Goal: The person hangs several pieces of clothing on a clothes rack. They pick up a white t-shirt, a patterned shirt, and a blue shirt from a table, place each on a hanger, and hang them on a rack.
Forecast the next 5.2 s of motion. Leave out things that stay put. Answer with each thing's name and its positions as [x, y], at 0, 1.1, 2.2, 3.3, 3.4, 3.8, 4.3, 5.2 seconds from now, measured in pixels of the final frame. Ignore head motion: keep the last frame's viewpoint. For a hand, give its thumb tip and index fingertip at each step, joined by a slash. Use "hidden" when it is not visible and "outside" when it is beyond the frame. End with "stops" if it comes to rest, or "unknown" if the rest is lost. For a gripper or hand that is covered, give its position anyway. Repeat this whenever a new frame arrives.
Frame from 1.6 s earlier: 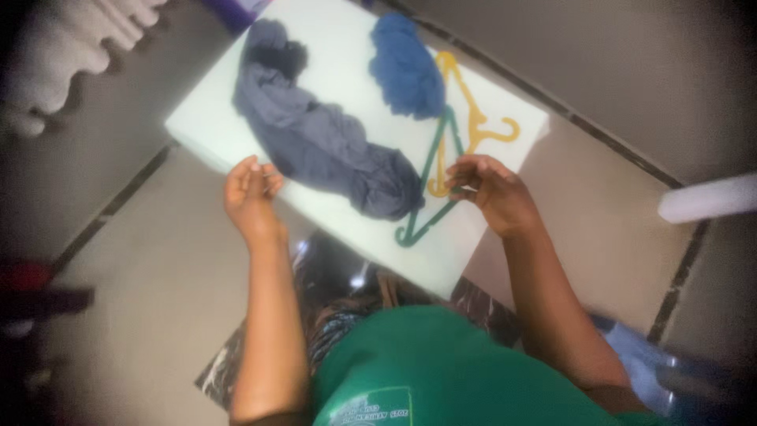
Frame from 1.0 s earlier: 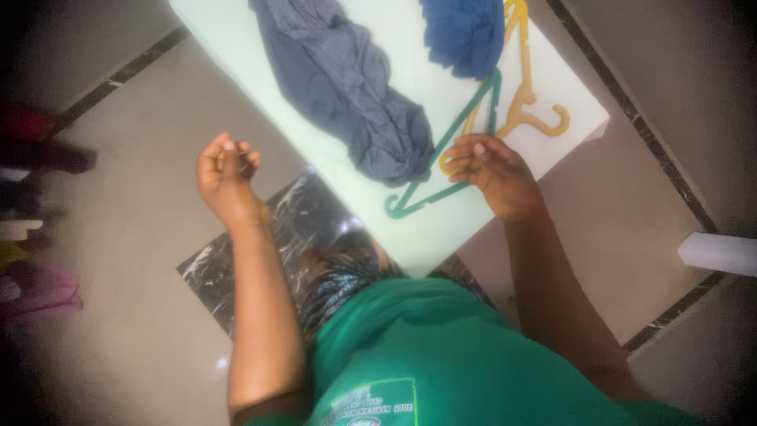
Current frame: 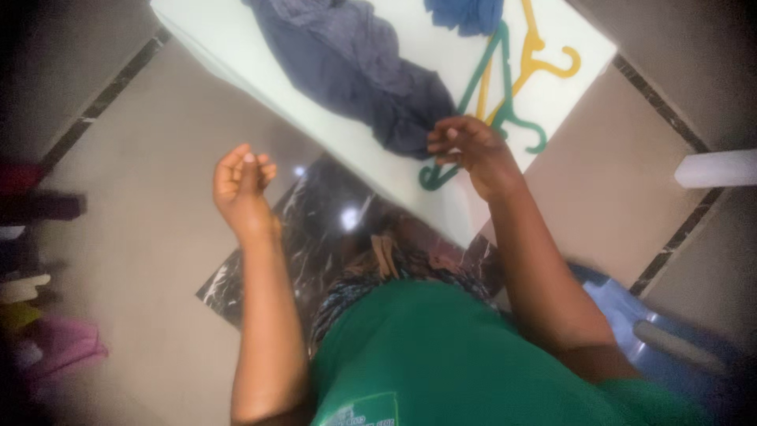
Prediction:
navy and grey patterned shirt: [352, 65] [322, 78] [101, 346] [204, 388] [206, 411] outside outside [182, 399]
left hand: [249, 155]/[247, 149] [323, 166]/[309, 143] outside [205, 322]/[231, 310] [229, 343]/[243, 321] [311, 369]/[326, 346] [260, 355]/[245, 332] outside/[39, 389]
right hand: [450, 130]/[441, 126] [394, 125]/[414, 127] [47, 213]/[9, 242] [242, 291]/[233, 293] [248, 292]/[241, 294] [224, 331]/[218, 329] [152, 363]/[149, 353] [235, 386]/[205, 382]

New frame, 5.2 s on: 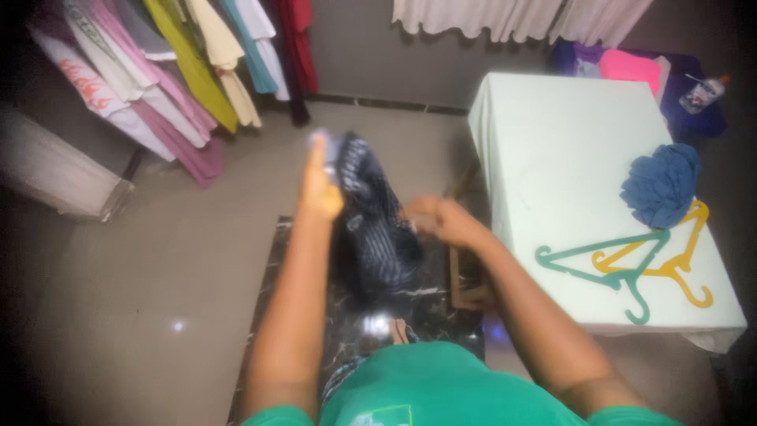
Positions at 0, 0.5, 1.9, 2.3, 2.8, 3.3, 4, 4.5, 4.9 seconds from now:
navy and grey patterned shirt: [373, 219] [414, 202] [395, 206] [421, 223] [427, 230] [405, 231] [401, 211] [412, 208] [427, 209]
left hand: [316, 141]/[335, 142] [423, 203]/[420, 169] [424, 212]/[426, 187] [423, 212]/[424, 172] [437, 235]/[438, 211] [390, 204]/[385, 195] [369, 198]/[372, 187] [388, 202]/[388, 189] [404, 224]/[407, 201]
right hand: [413, 241]/[400, 223] [384, 196]/[380, 172] [405, 212]/[401, 194] [390, 206]/[386, 195] [407, 228]/[402, 225] [410, 224]/[411, 230] [481, 181]/[449, 172] [474, 171]/[440, 168] [504, 157]/[467, 149]

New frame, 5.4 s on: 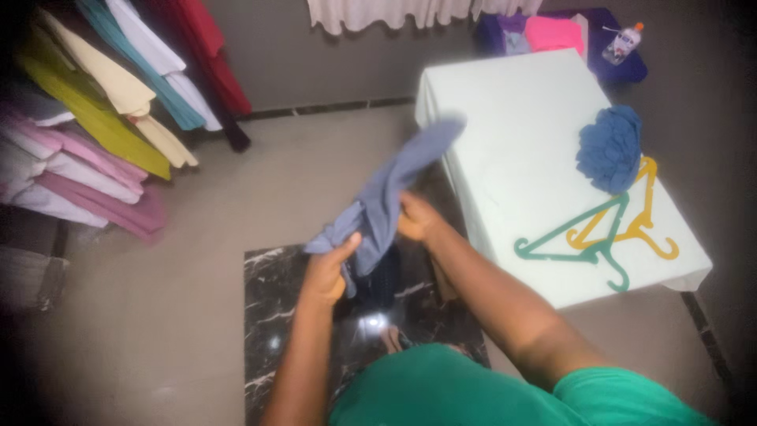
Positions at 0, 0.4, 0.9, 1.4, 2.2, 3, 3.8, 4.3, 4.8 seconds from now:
navy and grey patterned shirt: [376, 219] [378, 231] [408, 246] [397, 244] [389, 249] [379, 248] [468, 220] [458, 200] [435, 218]
left hand: [357, 240]/[357, 220] [362, 250]/[359, 227] [362, 256]/[359, 232] [363, 260]/[361, 235] [357, 248]/[356, 230] [373, 218]/[384, 212] [447, 188]/[449, 199] [390, 154]/[416, 145] [392, 163]/[390, 159]
right hand: [389, 184]/[374, 175] [425, 169]/[411, 170] [496, 161]/[458, 151] [482, 157]/[453, 150] [426, 186]/[417, 176] [392, 230]/[401, 203] [562, 157]/[553, 158] [576, 143]/[576, 136] [472, 211]/[473, 200]

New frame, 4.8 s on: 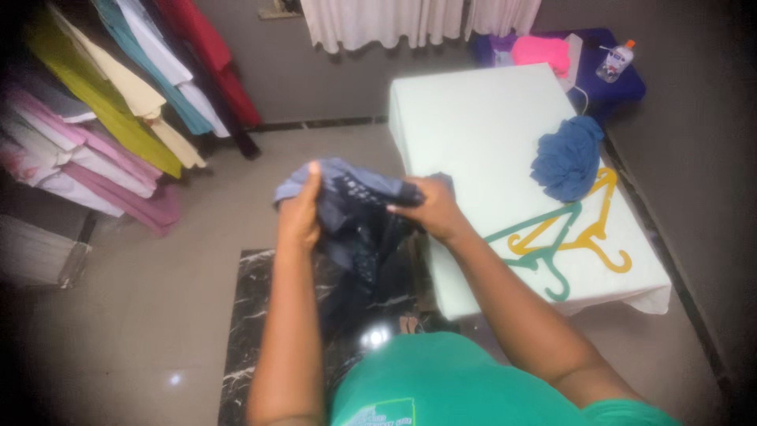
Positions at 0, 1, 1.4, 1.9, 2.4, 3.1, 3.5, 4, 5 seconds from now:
navy and grey patterned shirt: [357, 219] [298, 197] [285, 204] [322, 189] [374, 190] [505, 119] [496, 143] stops
green plastic hanger: [535, 245] [535, 245] [535, 245] [535, 245] [535, 245] [535, 245] [539, 252] [546, 241] [563, 231]
left hand: [313, 166]/[322, 164] [267, 179]/[274, 132] [268, 117]/[271, 116] [288, 88]/[287, 106] [319, 159]/[320, 152] [571, 65]/[595, 15] [532, 193]/[547, 167] [516, 235]/[522, 220] [521, 231]/[524, 235]
right hand: [390, 213]/[394, 204] [373, 199]/[373, 189] [340, 239]/[336, 234] [345, 150]/[350, 151] [426, 141]/[430, 141] [577, 158]/[575, 155] [582, 281]/[586, 281] [576, 297]/[595, 292] [621, 258]/[606, 261]

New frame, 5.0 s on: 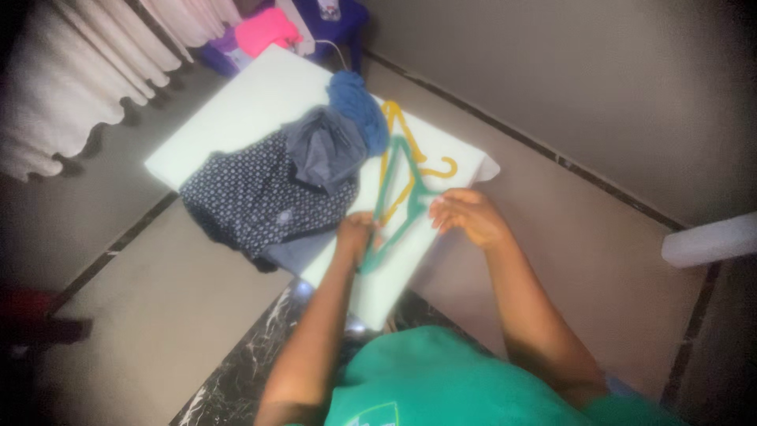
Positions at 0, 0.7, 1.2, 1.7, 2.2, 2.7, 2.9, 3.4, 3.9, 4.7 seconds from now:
navy and grey patterned shirt: [278, 189] [252, 195] [238, 185] [239, 174] [239, 173] [239, 184] [246, 192] [252, 197] [256, 200] [263, 201]
green plastic hanger: [397, 204] [352, 146] [322, 150] [288, 135] [286, 133] [306, 142] [314, 146] [247, 138] stops
left hand: [373, 222]/[378, 222] [305, 164]/[300, 160] [300, 146]/[294, 128] [312, 190]/[309, 173] [334, 224]/[339, 210] [312, 174]/[309, 177] [295, 183]/[291, 179] [297, 212]/[290, 196] [315, 205]/[316, 200] [308, 194]/[311, 188]
right hand: [444, 202]/[438, 209] [384, 147]/[377, 149] [361, 162]/[353, 161] [324, 137]/[319, 134] [327, 135]/[324, 132] [355, 180]/[353, 168] [367, 186]/[373, 182] [321, 168]/[315, 167] [326, 189]/[322, 185] [329, 194]/[330, 196]

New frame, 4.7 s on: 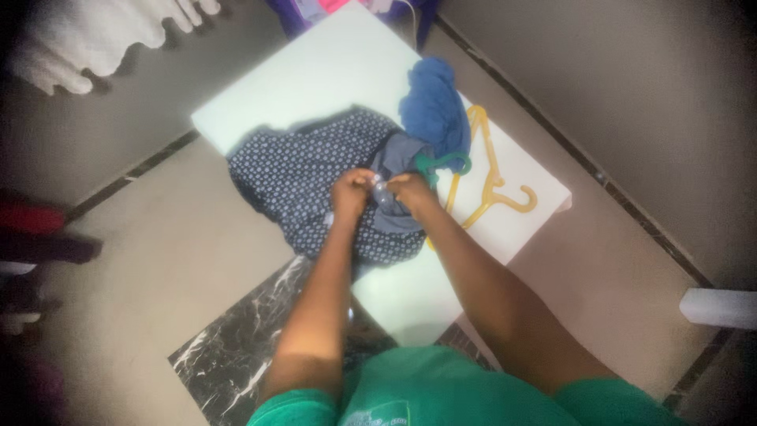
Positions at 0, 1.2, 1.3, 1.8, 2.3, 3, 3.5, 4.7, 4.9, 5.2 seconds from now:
left hand: [367, 183]/[372, 178] [369, 187]/[373, 182] [369, 188]/[373, 182] [363, 184]/[366, 179] [344, 192]/[343, 189] [377, 206]/[376, 199] [382, 199]/[381, 198] [378, 200]/[378, 198] [374, 199]/[377, 196] [368, 194]/[368, 192]
right hand: [387, 186]/[387, 187] [386, 188]/[387, 188] [386, 189]/[387, 188] [389, 193]/[390, 190] [392, 195]/[392, 189] [379, 178]/[386, 190] [386, 193]/[386, 188] [387, 194]/[390, 187] [388, 193]/[389, 187] [401, 191]/[400, 180]

